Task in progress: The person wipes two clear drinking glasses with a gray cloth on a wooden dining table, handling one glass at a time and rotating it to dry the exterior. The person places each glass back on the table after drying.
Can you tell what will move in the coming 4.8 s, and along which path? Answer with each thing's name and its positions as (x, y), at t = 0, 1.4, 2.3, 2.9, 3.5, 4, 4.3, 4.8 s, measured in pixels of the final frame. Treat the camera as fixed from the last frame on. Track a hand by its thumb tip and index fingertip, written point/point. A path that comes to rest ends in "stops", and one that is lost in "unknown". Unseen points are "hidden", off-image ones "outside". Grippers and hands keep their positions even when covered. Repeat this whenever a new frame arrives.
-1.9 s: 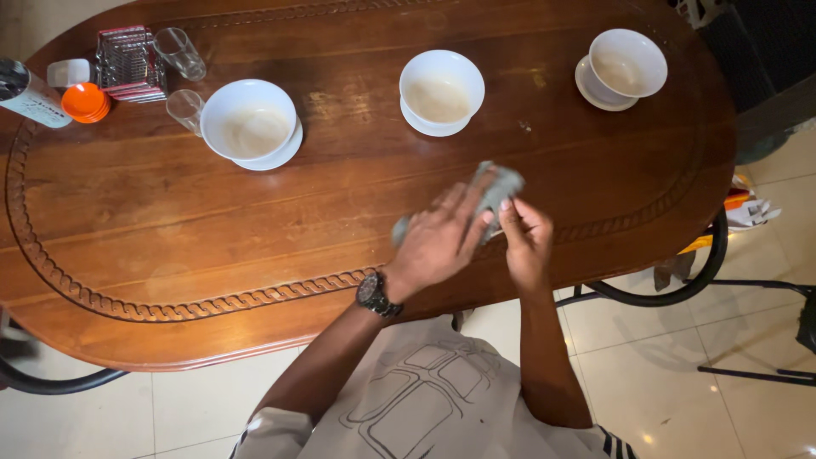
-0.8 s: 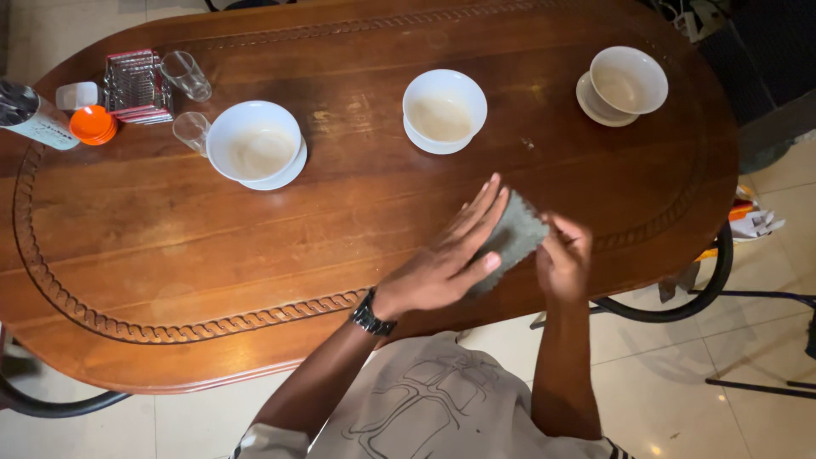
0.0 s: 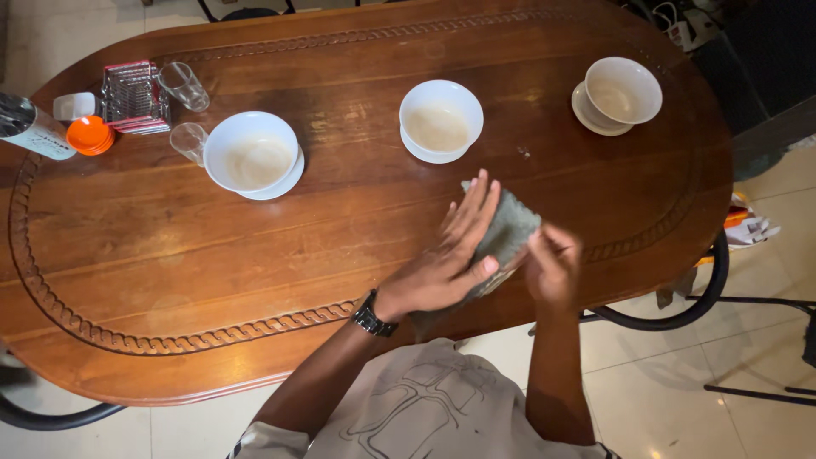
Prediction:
clear drinking glass: (510, 259) hidden (504, 210) (503, 224) (483, 223) (484, 196) (484, 180) (492, 171)
gray cloth: (505, 235) (491, 217) (479, 229) (480, 231) (462, 244) (465, 201) (467, 219) (476, 207)
left hand: (497, 261)/(491, 184) (507, 234)/(500, 184) (478, 219)/(484, 181) (482, 220)/(482, 172) (463, 221)/(451, 174) (473, 217)/(451, 161) (463, 180)/(454, 172) (474, 178)/(457, 163)
right hand: (533, 236)/(521, 244) (523, 220)/(507, 240) (508, 233)/(498, 230) (525, 228)/(512, 229) (495, 218)/(483, 218) (488, 194)/(483, 199) (511, 180)/(498, 184) (520, 170)/(509, 168)

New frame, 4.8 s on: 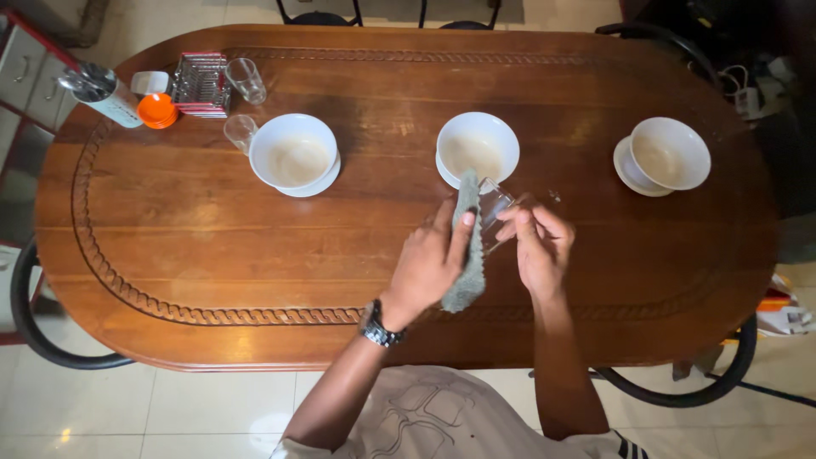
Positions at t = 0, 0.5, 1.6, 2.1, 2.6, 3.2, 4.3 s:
clear drinking glass: (495, 214) (498, 208) hidden (492, 191) (508, 204) (502, 217) (512, 211)
gray cloth: (469, 247) (476, 227) (493, 202) (478, 207) (499, 211) (487, 210) (496, 220)
left hand: (471, 220)/(461, 200) (488, 226)/(469, 195) (500, 213)/(498, 164) (480, 214)/(466, 165) (497, 223)/(480, 168) (483, 214)/(473, 168) (486, 215)/(484, 189)
right hand: (522, 219)/(513, 214) (518, 221)/(512, 227) (517, 213)/(512, 215) (517, 205)/(506, 204) (520, 212)/(524, 199) (512, 212)/(512, 227) (531, 216)/(518, 218)

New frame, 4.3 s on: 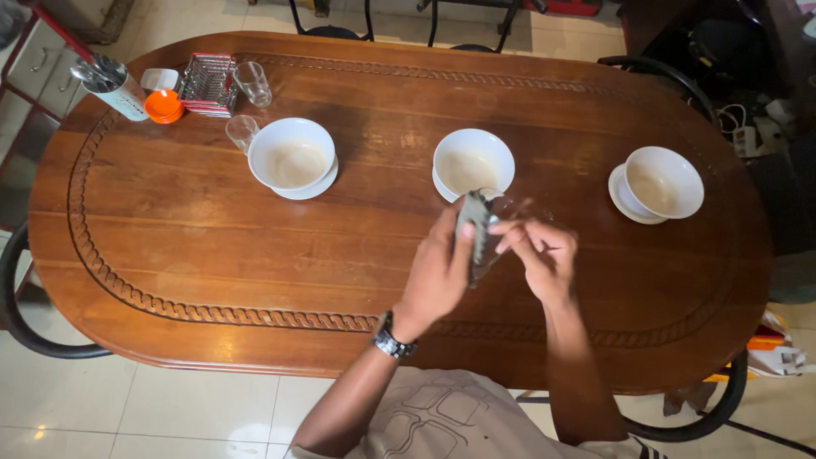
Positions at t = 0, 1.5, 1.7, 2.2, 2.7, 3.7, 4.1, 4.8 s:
clear drinking glass: (495, 223) (517, 212) (494, 240) (494, 244) (514, 235) (522, 219) (514, 222) (524, 230)
gray cloth: (476, 229) (488, 242) (473, 256) (476, 262) (496, 235) (499, 255) (493, 279) (503, 274)
left hand: (465, 223)/(466, 200) (511, 251)/(486, 190) (468, 217)/(488, 189) (465, 221)/(484, 184) (498, 241)/(485, 178) (493, 219)/(497, 165) (490, 226)/(483, 173) (486, 223)/(493, 219)
right hand: (512, 229)/(501, 230) (554, 186)/(539, 238) (517, 219)/(516, 263) (513, 217)/(521, 259) (539, 202)/(534, 248) (559, 191)/(546, 241) (541, 191)/(538, 243) (570, 202)/(558, 253)

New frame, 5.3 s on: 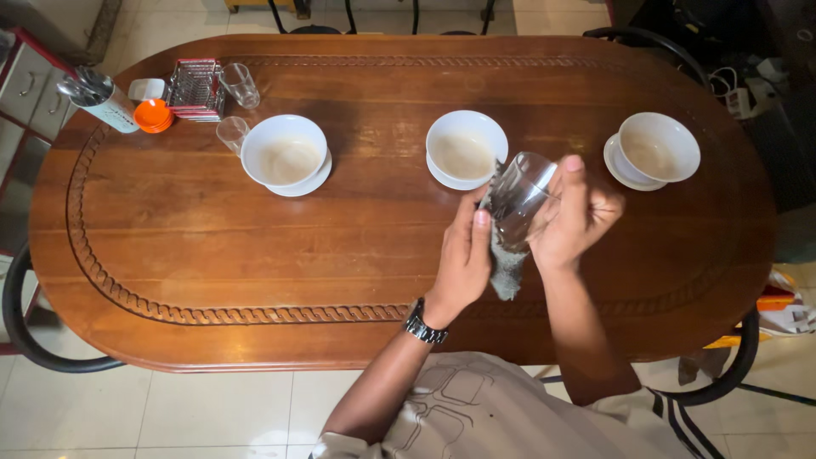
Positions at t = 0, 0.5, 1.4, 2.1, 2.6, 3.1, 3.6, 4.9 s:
clear drinking glass: (522, 199) (513, 192) (481, 203) (480, 194) (487, 191) (490, 177) (498, 169) (478, 200)
gray cloth: (501, 249) (497, 228) (463, 249) (471, 236) (475, 237) (477, 238) (460, 195) (447, 219)
left hand: (484, 207)/(490, 174) (491, 163)/(498, 151) (443, 176)/(470, 194) (453, 171)/(464, 199) (456, 173)/(474, 174) (444, 180)/(473, 179) (450, 185)/(457, 159) (429, 216)/(451, 155)
right hand: (571, 167)/(561, 221) (540, 163)/(526, 210) (515, 183)/(509, 232) (511, 172)/(507, 218) (522, 169)/(514, 217) (556, 148)/(524, 181) (499, 186)/(543, 136) (464, 234)/(527, 146)

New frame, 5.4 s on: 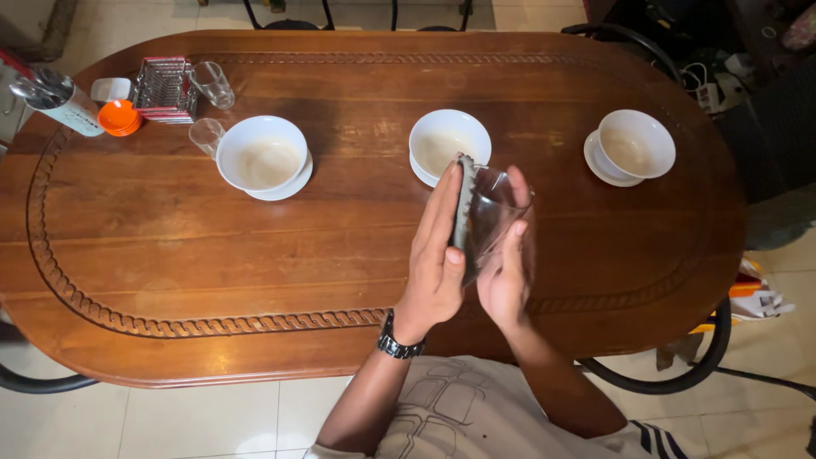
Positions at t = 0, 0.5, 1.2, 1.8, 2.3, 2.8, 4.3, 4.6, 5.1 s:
clear drinking glass: (493, 219) (515, 198) (485, 201) (482, 196) (480, 198) (477, 198) (487, 235) (488, 230) (483, 229)
gray cloth: (463, 210) (479, 220) (455, 206) (451, 209) (450, 225) (453, 229) (446, 242) (453, 256) (453, 260)
left hand: (454, 251)/(451, 172) (476, 234)/(464, 179) (453, 218)/(443, 171) (453, 211)/(444, 167) (458, 216)/(442, 174) (471, 228)/(438, 182) (455, 223)/(458, 214) (445, 200)/(455, 198) (443, 194)/(459, 197)
right hand: (522, 229)/(516, 179) (543, 219)/(527, 162) (505, 219)/(492, 163) (503, 215)/(495, 163) (497, 216)/(495, 164) (502, 219)/(498, 175) (497, 226)/(503, 201) (490, 234)/(507, 200) (481, 240)/(505, 200)

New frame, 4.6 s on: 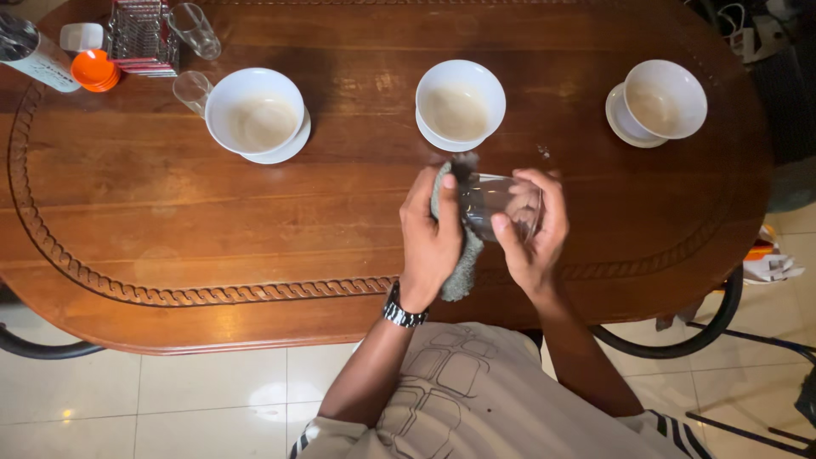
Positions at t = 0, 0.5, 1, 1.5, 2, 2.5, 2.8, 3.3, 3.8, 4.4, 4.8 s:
clear drinking glass: (498, 208) (493, 209) (500, 216) (498, 219) (500, 210) (498, 210) (489, 213) (486, 215) (491, 213) (519, 181) (514, 178)
gray cloth: (460, 238) (459, 242) (460, 250) (448, 220) (448, 207) (454, 205) (453, 241) (451, 239) (452, 222) (458, 186) (458, 180)
left hand: (452, 176)/(462, 173) (449, 169)/(467, 171) (449, 180)/(470, 172) (458, 194)/(460, 187) (484, 210)/(474, 188) (482, 202)/(466, 185) (445, 179)/(454, 175) (447, 179)/(454, 181) (451, 210)/(462, 182) (470, 223)/(449, 152) (454, 188)/(456, 167)
right hand: (500, 213)/(521, 174) (492, 221)/(518, 175) (507, 229)/(525, 175) (508, 217)/(516, 177) (518, 196)/(499, 181) (521, 194)/(505, 177) (494, 218)/(510, 181) (487, 223)/(509, 182) (499, 211)/(509, 182) (539, 177)/(551, 151) (536, 184)/(555, 149)

